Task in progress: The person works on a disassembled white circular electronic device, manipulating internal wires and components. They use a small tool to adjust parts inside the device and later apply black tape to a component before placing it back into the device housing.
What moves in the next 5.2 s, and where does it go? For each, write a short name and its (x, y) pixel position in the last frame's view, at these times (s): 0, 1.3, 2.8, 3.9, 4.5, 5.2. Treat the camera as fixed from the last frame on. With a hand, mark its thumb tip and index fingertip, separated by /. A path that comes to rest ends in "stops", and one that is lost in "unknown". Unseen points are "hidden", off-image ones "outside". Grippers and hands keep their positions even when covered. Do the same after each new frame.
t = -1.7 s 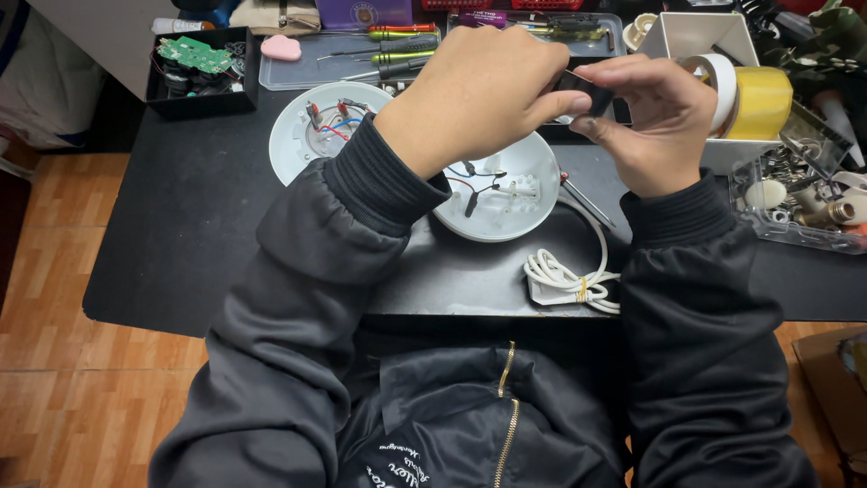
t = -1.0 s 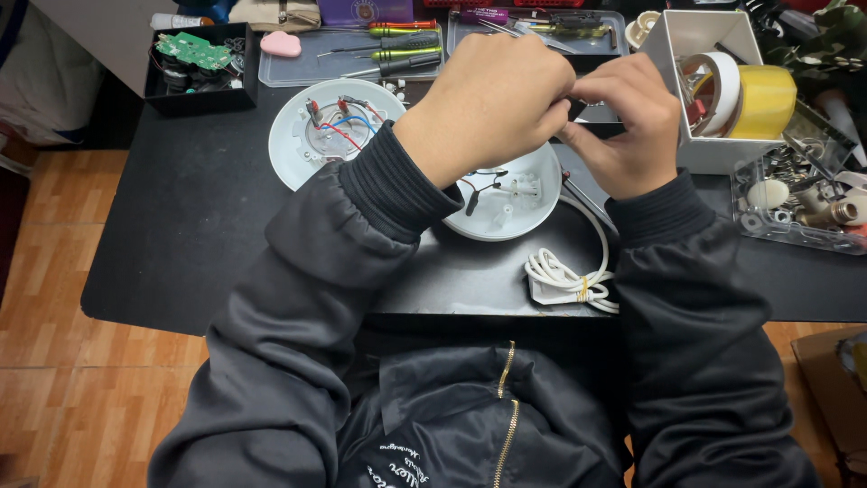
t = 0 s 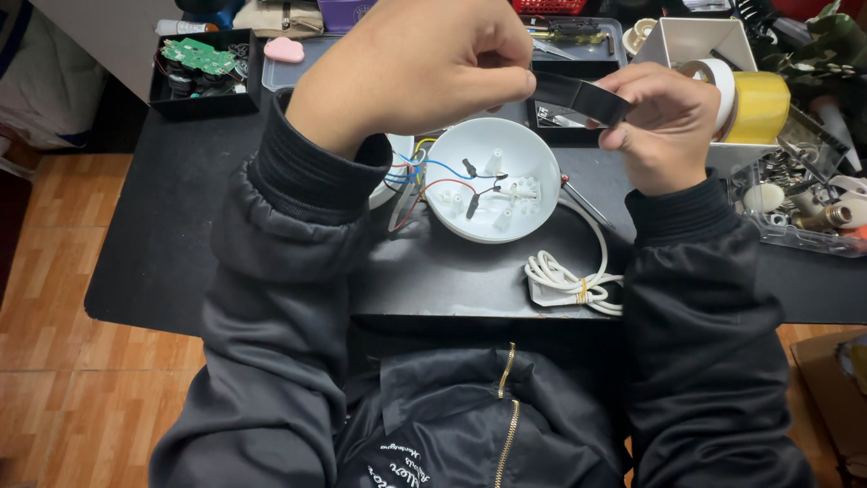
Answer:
black electrical tape roll: (603, 104) (604, 138) (484, 208) (481, 178) (497, 171) (489, 157)
metal nail clipper: (558, 118) hidden (557, 131) (584, 83) (552, 118) (533, 135)
left hand: (505, 85)/(462, 94) (505, 99)/(478, 132) (447, 149)/(453, 159) (465, 134)/(466, 142) (471, 112)/(482, 128) (483, 113)/(491, 130)
right hand: (602, 139)/(617, 110) (674, 139)/(615, 155) (569, 118)/(575, 138) (609, 76)/(613, 76) (555, 138)/(572, 103) (538, 155)/(556, 126)

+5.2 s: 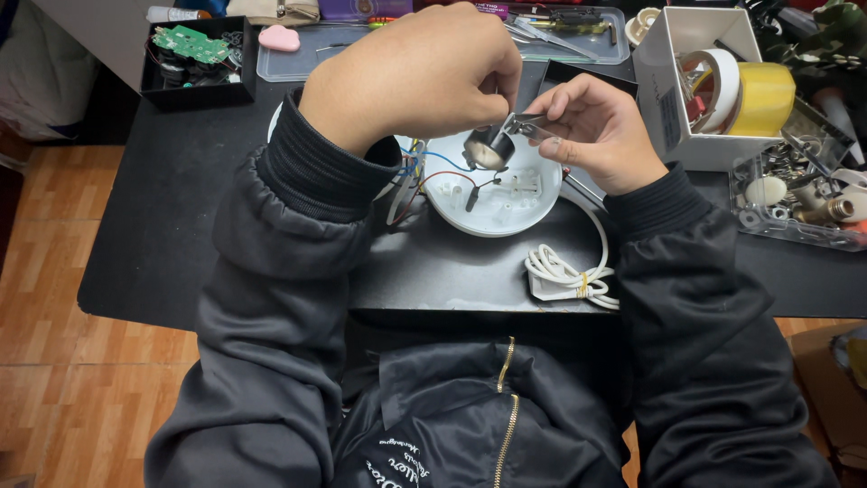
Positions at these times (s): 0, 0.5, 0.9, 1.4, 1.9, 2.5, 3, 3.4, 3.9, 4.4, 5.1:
black electrical tape roll: (489, 149) (493, 156) (500, 154) (496, 155) (497, 153) (483, 157) (501, 158) (503, 160) (515, 153) (505, 140) (510, 153)
metal nail clipper: (534, 127) (534, 127) (534, 127) (533, 127) (533, 130) (524, 134) (531, 133) (538, 133) (547, 126) (571, 79) (567, 127)
left hand: (483, 105)/(492, 122) (487, 106)/(494, 125) (481, 103)/(494, 122) (487, 102)/(494, 121) (491, 105)/(499, 122) (495, 108)/(498, 125) (503, 107)/(512, 122) (505, 108)/(514, 124) (507, 107)/(521, 121) (498, 87)/(520, 100) (495, 99)/(519, 116)
right hand: (539, 148)/(557, 118) (540, 149)/(559, 118) (542, 148)/(560, 117) (542, 146)/(561, 118) (541, 145)/(546, 112) (534, 154)/(519, 120) (535, 151)/(528, 120) (533, 147)/(532, 125) (542, 137)/(544, 115) (574, 95)/(580, 68) (536, 138)/(527, 101)

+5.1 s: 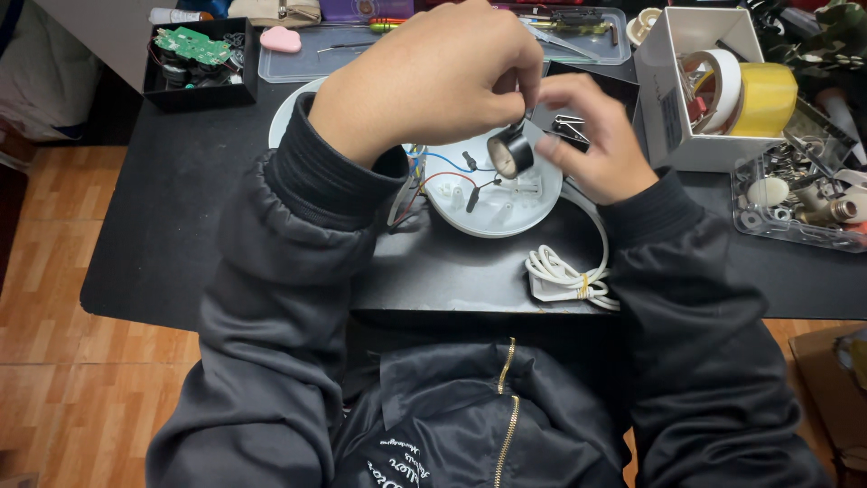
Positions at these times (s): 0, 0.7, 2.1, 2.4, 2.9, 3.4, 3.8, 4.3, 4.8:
black electrical tape roll: (511, 153) (512, 153) (567, 156) (558, 163) (557, 164) (589, 94) (596, 103) (594, 101) (590, 98)
strip of black tape: hidden hidden hidden hidden hidden (508, 38) (562, 90) (570, 97) (568, 95)
left hand: (495, 99)/(520, 116) (511, 110)/(526, 128) (495, 115)/(550, 125) (491, 120)/(546, 115) (482, 108)/(543, 103) (480, 20)/(462, 70) (531, 83)/(545, 72) (540, 85)/(540, 85) (551, 107)/(531, 83)
right hand: (536, 139)/(528, 101) (519, 180)/(535, 135) (546, 172)/(555, 139) (544, 183)/(545, 150) (545, 184)/(544, 152) (582, 99)/(600, 70) (567, 118)/(575, 88) (590, 128)/(556, 107) (575, 91)/(580, 103)

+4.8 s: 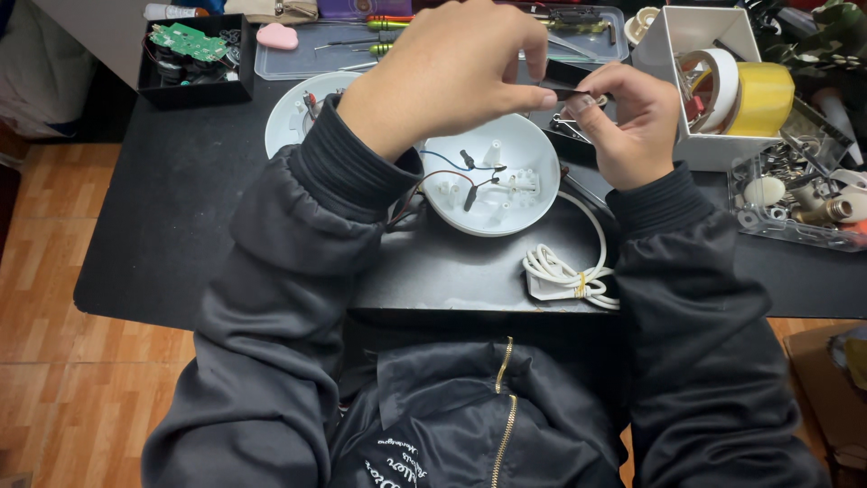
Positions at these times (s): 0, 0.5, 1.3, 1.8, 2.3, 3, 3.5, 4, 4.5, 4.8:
metal nail clipper: (569, 127) (569, 127) (569, 127) (569, 127) (569, 127) (569, 127) (569, 127) (569, 121) (580, 85) (583, 84)
strip of black tape: (566, 94) (562, 77) (563, 95) (566, 117) (566, 128) (581, 126) (568, 100) (526, 129) (526, 122) (528, 116)
left hand: (549, 105)/(530, 82) (550, 113)/(538, 55) (501, 77)/(552, 71) (554, 102)/(550, 90) (562, 116)/(550, 124) (559, 111)/(558, 114) (540, 79)/(556, 77) (512, 102)/(513, 107) (513, 94)/(511, 100) (512, 93)/(511, 102)
right hand: (573, 90)/(579, 102) (573, 87)/(581, 98) (570, 103)/(574, 113) (574, 124)/(571, 131) (570, 134)/(572, 141) (600, 142)/(554, 154) (577, 121)/(587, 110) (582, 132)/(587, 124) (589, 88)/(594, 100) (599, 85)/(603, 94)

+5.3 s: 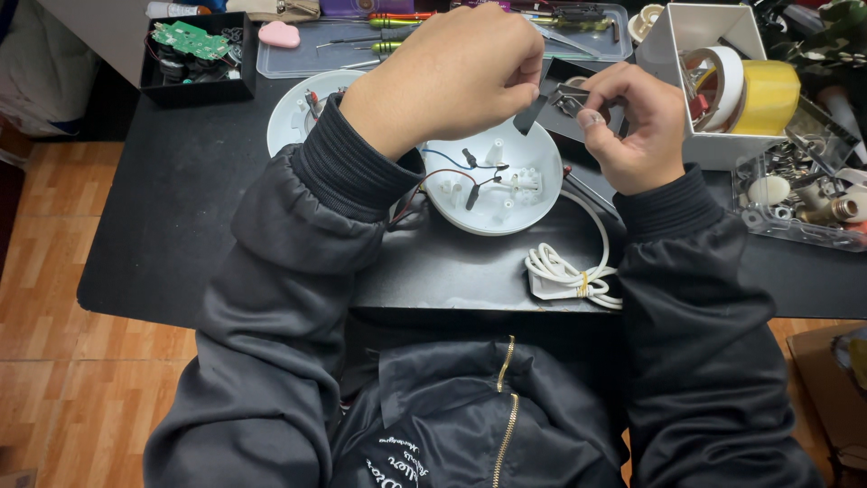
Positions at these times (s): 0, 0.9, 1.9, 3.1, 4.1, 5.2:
metal nail clipper: (572, 100) (565, 106) (565, 105) (564, 129) (571, 132) (571, 132)
strip of black tape: (530, 114) (529, 127) (521, 127) (532, 118) (526, 136) hidden
right hand: (581, 106)/(590, 111) (563, 111)/(589, 109) (562, 110)/(589, 111) (571, 124)/(581, 116) (550, 115)/(557, 125) (559, 114)/(568, 118)

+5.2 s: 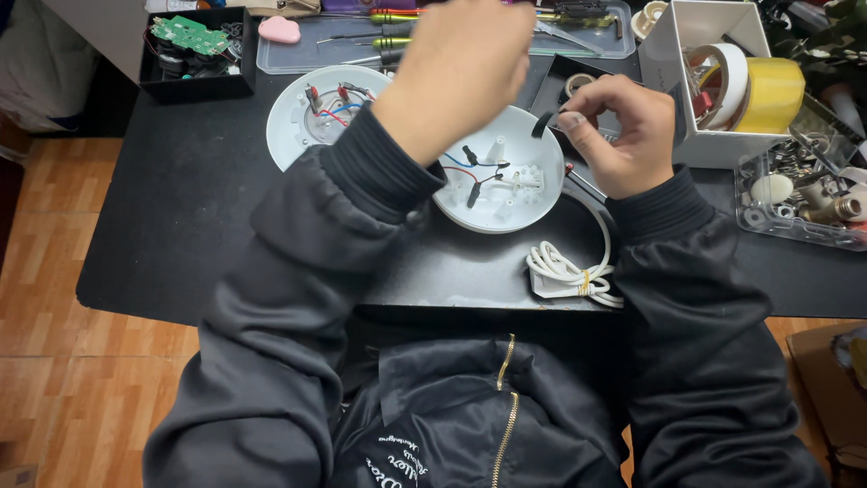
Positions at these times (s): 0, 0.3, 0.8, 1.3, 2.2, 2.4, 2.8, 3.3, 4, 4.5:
strip of black tape: (543, 122) (550, 114) (549, 115) (545, 117) (559, 106) (587, 83) (594, 77) (608, 69) stops
right hand: (562, 111)/(571, 115) (571, 101)/(579, 103) (572, 100)/(580, 101) (565, 103)/(575, 106) (583, 88)/(594, 92) (605, 77)/(615, 82) (608, 75)/(623, 74) (621, 67)/(636, 69) stops

